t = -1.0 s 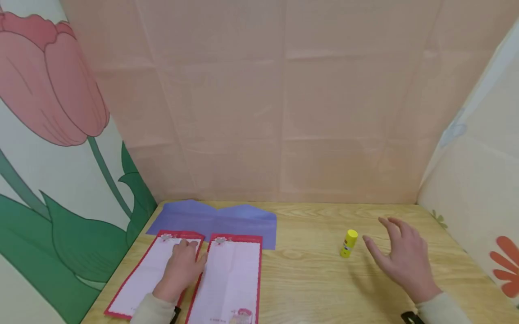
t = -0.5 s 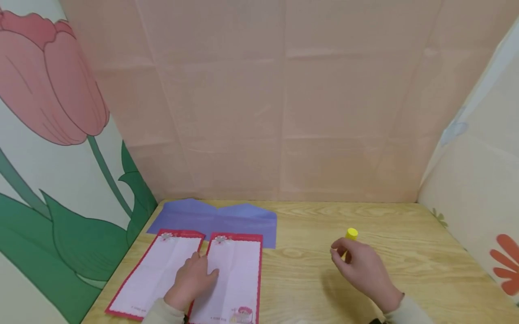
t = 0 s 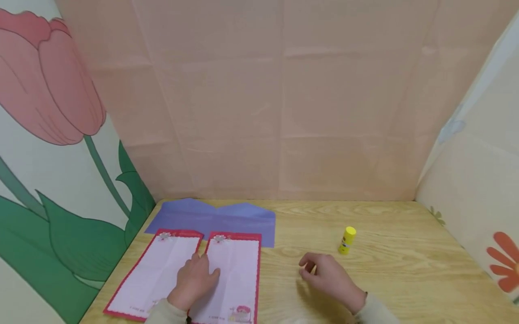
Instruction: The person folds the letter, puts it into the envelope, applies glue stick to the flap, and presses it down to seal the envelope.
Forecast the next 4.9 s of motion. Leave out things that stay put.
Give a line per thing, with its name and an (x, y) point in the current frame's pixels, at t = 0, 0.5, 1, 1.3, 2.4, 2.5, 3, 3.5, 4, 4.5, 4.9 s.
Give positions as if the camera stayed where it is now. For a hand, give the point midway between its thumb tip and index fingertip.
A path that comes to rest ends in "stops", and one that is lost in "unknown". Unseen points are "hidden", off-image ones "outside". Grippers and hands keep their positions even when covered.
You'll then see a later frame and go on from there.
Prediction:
red-bordered white letter paper: (227, 277) (234, 279) (251, 284) (258, 281) (276, 272) (276, 269) (278, 263) (280, 262) (281, 273) (279, 280) (276, 286)
left hand: (221, 270) (224, 262) (239, 264) (245, 263) (258, 265) (260, 268) (261, 263) (260, 261) (260, 257) (258, 254) (262, 255)
right hand: (310, 270) (296, 280) (295, 284) (298, 281) (314, 261) (315, 259) (317, 257) (320, 253) (319, 252) (319, 260) (319, 261)

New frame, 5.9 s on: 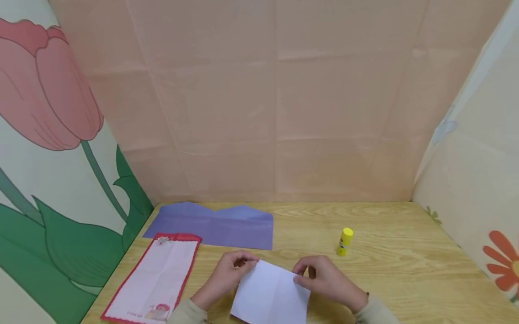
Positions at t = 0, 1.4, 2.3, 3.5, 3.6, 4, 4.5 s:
red-bordered white letter paper: (272, 294) (275, 289) (279, 295) (276, 285) (277, 283) (279, 278) (279, 270)
left hand: (267, 262) (284, 268) (287, 269) (275, 267) (274, 268) (269, 270) (268, 268)
right hand: (303, 280) (290, 264) (290, 265) (298, 266) (300, 265) (303, 259) (307, 255)

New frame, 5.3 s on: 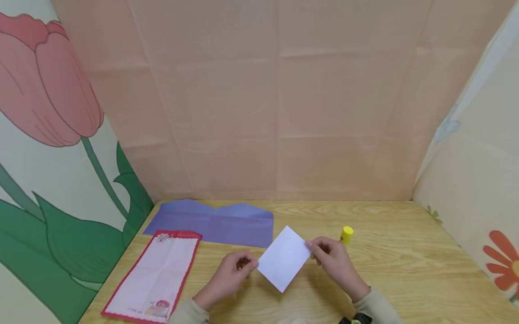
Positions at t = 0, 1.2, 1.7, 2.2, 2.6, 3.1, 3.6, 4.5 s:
red-bordered white letter paper: (284, 258) (288, 249) (292, 252) (294, 256) stops
purple envelope: (241, 225) (241, 225) (241, 225) (243, 226) (250, 235) (265, 253) (274, 264) (276, 263)
left hand: (268, 265) (274, 263) (254, 252) (255, 254) (262, 266) (274, 289) (279, 302) (265, 268)
right hand: (317, 246) (307, 254) (311, 252) (313, 251) (314, 251) (317, 250) stops

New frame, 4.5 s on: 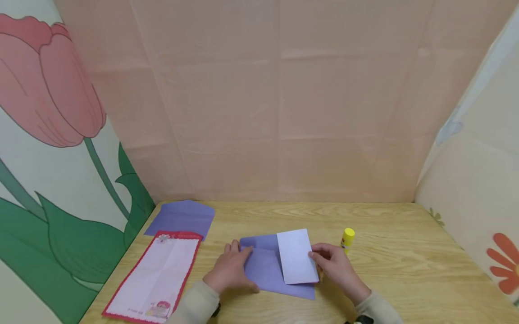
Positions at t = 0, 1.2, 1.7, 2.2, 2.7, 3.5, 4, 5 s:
red-bordered white letter paper: (298, 257) (301, 239) (296, 237) (292, 243) (290, 250) (289, 254) (298, 235) (297, 240)
purple envelope: (277, 265) (278, 268) (282, 273) (283, 275) (284, 276) (286, 276) (284, 250) (284, 249)
left hand: (266, 269) (265, 275) (268, 274) (270, 274) (272, 273) (271, 268) (257, 241) (269, 255)
right hand: (320, 253) (326, 241) (318, 240) (315, 241) (311, 246) (306, 259) (315, 244) (316, 240)

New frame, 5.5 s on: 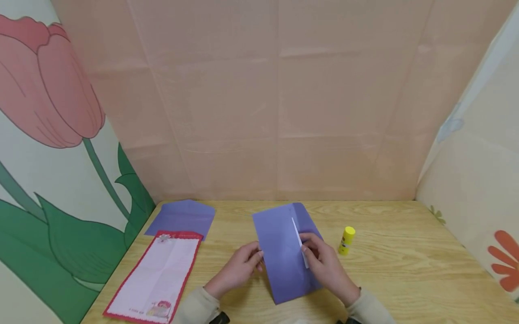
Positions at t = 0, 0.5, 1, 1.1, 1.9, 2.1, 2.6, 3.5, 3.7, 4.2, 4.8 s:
left hand: (272, 257) (274, 258) (274, 259) (274, 259) (275, 261) (278, 265) (267, 250) (257, 252) (253, 251) (255, 253) (260, 265)
right hand: (309, 242) (308, 245) (309, 245) (309, 245) (309, 246) (308, 245) (308, 247) (314, 252) (316, 255) (317, 270) (318, 269)

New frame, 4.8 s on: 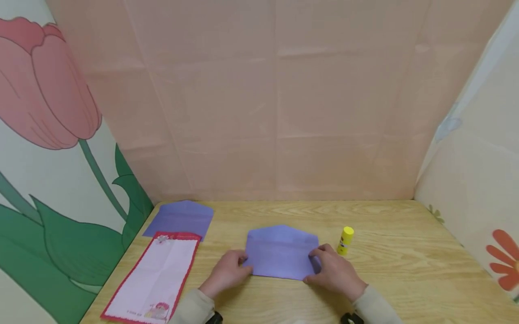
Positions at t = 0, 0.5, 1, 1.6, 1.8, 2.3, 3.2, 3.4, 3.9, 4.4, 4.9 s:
yellow glue stick: (345, 240) (345, 240) (345, 240) (345, 240) (345, 240) (345, 240) (339, 243) (332, 246) (309, 255) (289, 270) (283, 270)
left hand: (259, 265) (264, 270) (264, 270) (267, 268) (267, 267) (268, 271) (270, 269) (272, 265) (283, 256) (292, 257) (287, 254)
right hand: (317, 269) (318, 264) (320, 261) (322, 260) (327, 252) (357, 229) (348, 242) (340, 244) (315, 254) (293, 270) (288, 274)

